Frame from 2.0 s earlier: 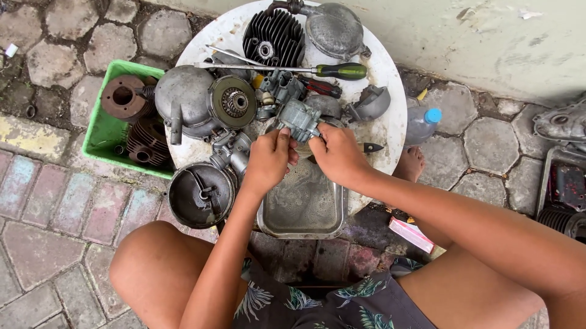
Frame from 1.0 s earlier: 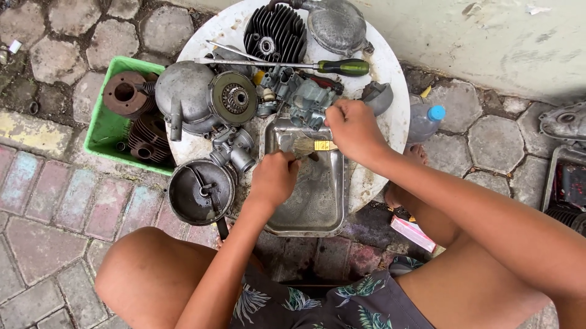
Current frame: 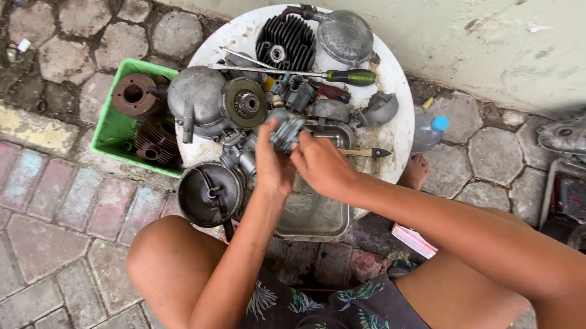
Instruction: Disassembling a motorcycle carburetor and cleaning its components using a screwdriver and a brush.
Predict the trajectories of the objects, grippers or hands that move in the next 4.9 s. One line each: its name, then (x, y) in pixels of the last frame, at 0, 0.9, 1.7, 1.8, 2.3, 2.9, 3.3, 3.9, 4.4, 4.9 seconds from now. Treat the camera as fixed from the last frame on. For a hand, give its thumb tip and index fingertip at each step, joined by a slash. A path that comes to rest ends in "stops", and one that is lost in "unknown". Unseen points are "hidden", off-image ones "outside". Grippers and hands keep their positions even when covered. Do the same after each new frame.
grey metal carburetor body: (286, 130) (282, 110) (270, 118) (270, 114) (248, 100) (253, 117) (255, 124) (265, 130) (268, 131) (285, 130)
small dark metal carburetor valve: hidden hidden hidden hidden (296, 143) (303, 158) (303, 166) (303, 183) stops
left hand: (275, 114)/(290, 119) (278, 80)/(284, 108) (250, 90)/(268, 104) (253, 89)/(269, 105) (224, 76)/(251, 92) (231, 88)/(258, 108) (236, 94)/(259, 113) (244, 102)/(268, 118) (245, 103)/(280, 118) (237, 113)/(294, 121)
right hand: (292, 158)/(296, 159) (293, 135)/(287, 151) (289, 148)/(281, 163) (291, 144)/(284, 162) (299, 146)/(291, 161) (306, 156)/(291, 155) (302, 167)/(298, 162) (308, 190)/(302, 175) (289, 120)/(278, 118) (285, 157)/(271, 101)

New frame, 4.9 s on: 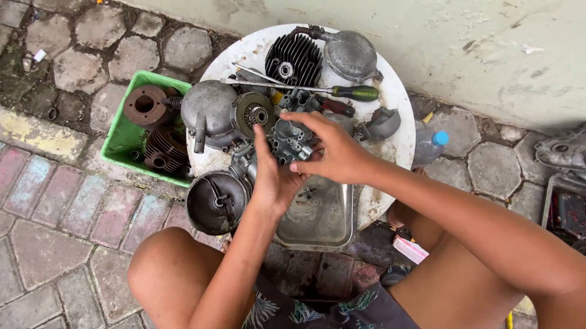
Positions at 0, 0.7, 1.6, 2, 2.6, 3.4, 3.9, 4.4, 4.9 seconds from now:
grey metal carburetor body: (293, 141) (308, 126) (321, 130) (329, 139) (305, 148) (302, 152) (307, 156) (308, 163) (287, 160)
left hand: (249, 124)/(301, 132) (278, 128)/(298, 134) (302, 150)/(311, 135) (280, 127)/(290, 121) (264, 130)/(309, 134) (267, 125)/(310, 131) (284, 127)/(310, 141) (300, 127)/(314, 137) (261, 137)/(298, 144)
right hand: (293, 166)/(281, 113) (330, 133)/(313, 93) (326, 104)/(306, 136) (339, 97)/(305, 143) (303, 174)/(303, 120) (313, 169)/(294, 131) (316, 173)/(297, 128) (312, 183)/(293, 127) (306, 179)/(293, 131)

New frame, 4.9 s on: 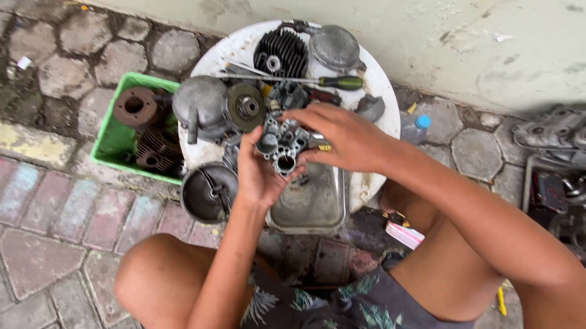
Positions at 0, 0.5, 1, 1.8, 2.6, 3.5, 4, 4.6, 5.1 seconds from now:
grey metal carburetor body: (282, 145) (285, 148) (278, 157) (273, 164) (286, 174) (279, 163) (272, 158) (274, 164) (287, 177)
wooden paintbrush with black tip: (338, 152) (338, 152) (335, 150) (329, 166) (334, 163) (339, 161) (338, 159) (351, 149) (341, 173)
left hand: (256, 125)/(291, 133) (264, 133)/(287, 116) (250, 144)/(271, 131) (251, 164)/(265, 142) (283, 184)/(284, 146) (267, 167)/(276, 139) (259, 162)/(268, 138) (251, 155)/(268, 141) (266, 167)/(277, 156)
right hand: (301, 161)/(286, 117) (361, 163)/(374, 133) (350, 157)/(359, 154) (332, 175)/(341, 172) (340, 167)/(332, 157) (342, 167)/(335, 165) (344, 163)/(338, 161) (356, 152)/(351, 145) (351, 188)/(344, 181)

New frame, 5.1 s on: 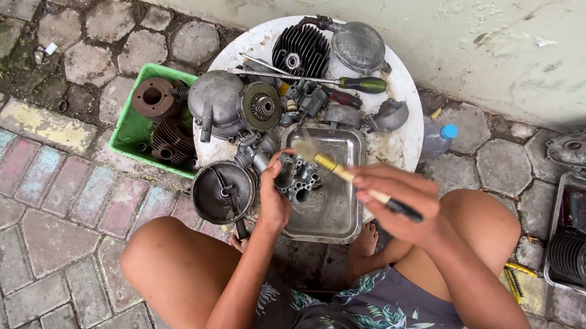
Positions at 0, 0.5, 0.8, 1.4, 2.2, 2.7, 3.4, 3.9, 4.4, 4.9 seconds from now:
wooden paintbrush with black tip: (353, 180) (359, 185) (348, 200) (367, 190) (365, 172) (374, 173) (383, 181) (370, 181) (370, 186) (357, 179)
left hand: (275, 165)/(288, 154) (282, 165)/(296, 155) (275, 160)/(293, 152) (282, 161)/(297, 152) (290, 159)/(301, 149) (287, 158)/(305, 148) (287, 157)/(309, 166) (297, 158)/(304, 167) (294, 160)/(300, 168) (294, 157)/(297, 165)
right hand: (363, 197)/(356, 190) (367, 204)/(356, 194) (355, 218)/(345, 213) (366, 198)/(361, 197) (371, 174)/(361, 173) (382, 174)/(369, 176) (385, 192)/(381, 187) (369, 188)/(366, 183) (368, 191)/(371, 192) (350, 185)/(353, 179)

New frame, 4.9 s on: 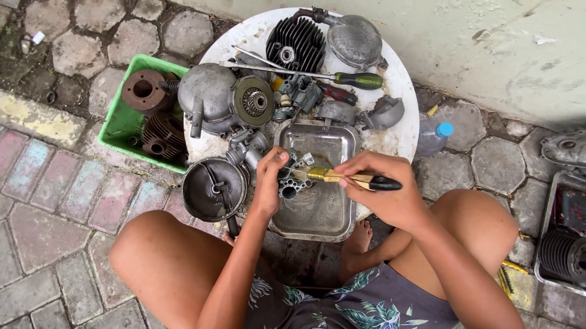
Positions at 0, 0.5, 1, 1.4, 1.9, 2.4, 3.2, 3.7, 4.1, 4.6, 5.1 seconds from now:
grey metal carburetor body: (295, 175) (297, 174) (299, 176) (287, 164) (281, 170) (290, 177) (288, 178) (281, 176) stops
wooden paintbrush with black tip: (348, 177) (352, 176) (350, 183) (365, 163) (364, 167) (357, 175) (359, 173) (365, 173) (358, 175) (374, 160) (357, 167)
left hand: (285, 154)/(289, 162) (288, 154)/(292, 162) (290, 154)/(294, 162) (280, 147)/(289, 156) (269, 149)/(283, 152) (282, 155)/(290, 163) (278, 159)/(288, 160) (262, 154)/(294, 156) stops
right hand: (341, 183)/(344, 177) (350, 174)/(355, 182) (349, 180)/(357, 192) (368, 169)/(373, 169) (363, 170)/(370, 168) (356, 177)/(358, 180) (364, 173)/(365, 177) (368, 173)/(369, 179) (365, 176)/(366, 177) (393, 131)/(381, 150) (365, 167)/(359, 165)

